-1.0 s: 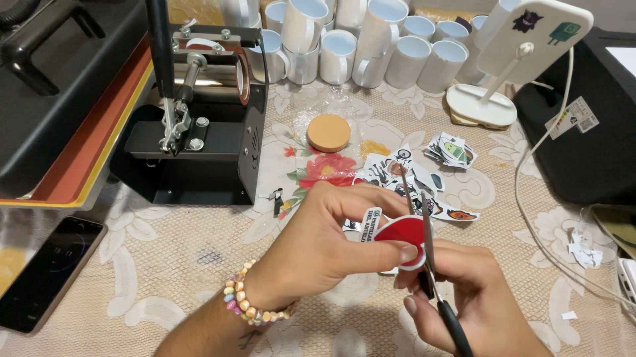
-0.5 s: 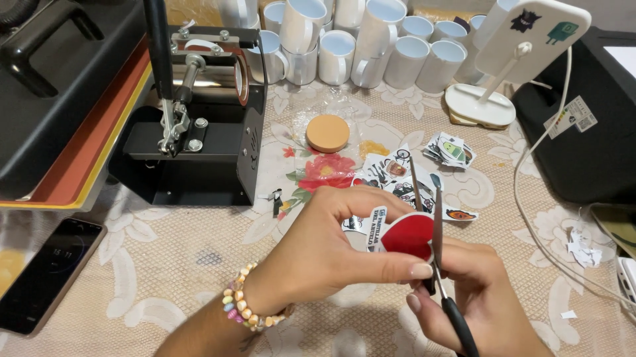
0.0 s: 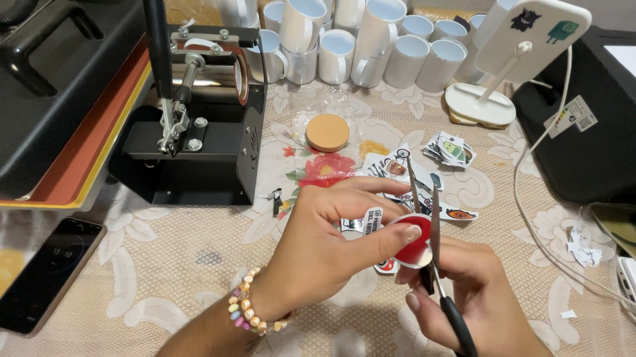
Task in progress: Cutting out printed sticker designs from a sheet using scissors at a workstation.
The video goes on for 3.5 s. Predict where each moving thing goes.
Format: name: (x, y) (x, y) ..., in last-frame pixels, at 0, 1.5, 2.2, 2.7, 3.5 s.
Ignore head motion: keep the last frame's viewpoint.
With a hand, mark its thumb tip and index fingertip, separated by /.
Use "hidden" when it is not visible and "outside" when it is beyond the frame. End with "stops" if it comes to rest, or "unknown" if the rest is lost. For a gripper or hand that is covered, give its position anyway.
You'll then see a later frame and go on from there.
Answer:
red heart sticker: (410, 239) (423, 243) (420, 239) (418, 236) (411, 232)
left hand: (413, 232)/(413, 229) (419, 239)/(422, 232) (415, 232)/(415, 220) (414, 228)/(410, 217) (410, 223)/(409, 213)
right hand: (405, 287)/(410, 289) (408, 280)/(404, 261) (410, 280)/(413, 281) (410, 278)/(404, 271) (413, 282)/(413, 282)

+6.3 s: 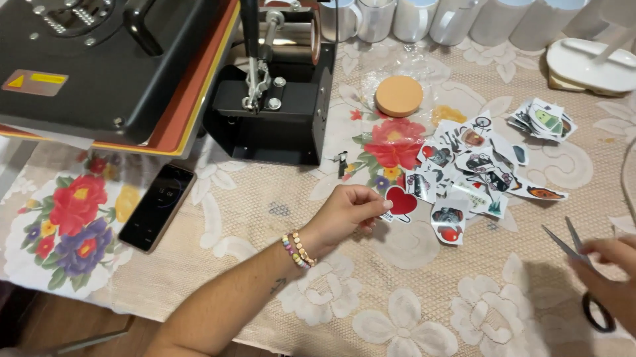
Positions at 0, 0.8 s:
black-handled scissors: (586, 266) (605, 262)
red heart sticker: (400, 202) (456, 189)
left hand: (391, 206)/(387, 212) (385, 154)/(392, 158)
right hand: (571, 257)/(581, 255) (463, 218)/(462, 211)

